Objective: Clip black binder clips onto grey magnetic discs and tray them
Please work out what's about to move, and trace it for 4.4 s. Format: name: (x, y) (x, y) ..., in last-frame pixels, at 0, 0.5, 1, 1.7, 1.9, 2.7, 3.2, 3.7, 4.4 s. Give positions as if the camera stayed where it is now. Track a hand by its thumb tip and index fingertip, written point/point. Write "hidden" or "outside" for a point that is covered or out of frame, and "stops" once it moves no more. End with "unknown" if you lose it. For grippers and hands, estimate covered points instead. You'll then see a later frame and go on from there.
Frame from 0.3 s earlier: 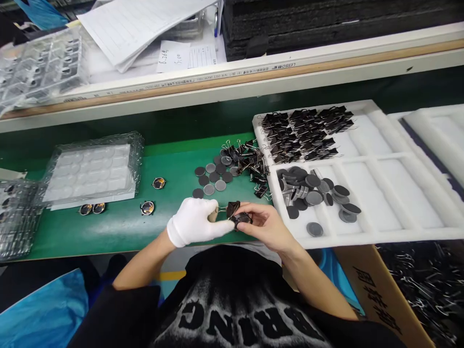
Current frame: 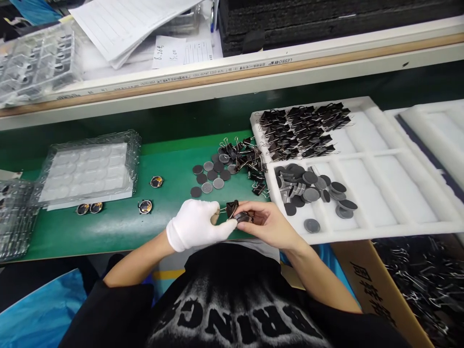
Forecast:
grey magnetic disc stack: (242, 217) (251, 211) (247, 215) (257, 210) (263, 201) (246, 213) (247, 206) (259, 211) (370, 139)
black binder clip: (231, 208) (235, 216) (236, 220) (269, 203) (275, 194) (256, 202) (256, 198) (274, 211) (387, 137)
black binder clip: hidden hidden hidden hidden hidden (236, 206) (236, 212) (246, 212) (353, 142)
left hand: (231, 220)/(209, 222) (229, 224)/(209, 228) (227, 226)/(213, 228) (230, 150)/(223, 161) (226, 158)/(219, 171) (233, 216)/(211, 220) (232, 223)/(211, 229) (247, 201)/(238, 225) (246, 219)/(244, 214)
right hand: (235, 226)/(233, 217) (247, 217)/(242, 209) (243, 222)/(238, 212) (258, 210)/(260, 199) (262, 203)/(260, 191) (248, 214)/(247, 201) (247, 209)/(248, 197) (270, 232)/(266, 196) (364, 146)/(358, 141)

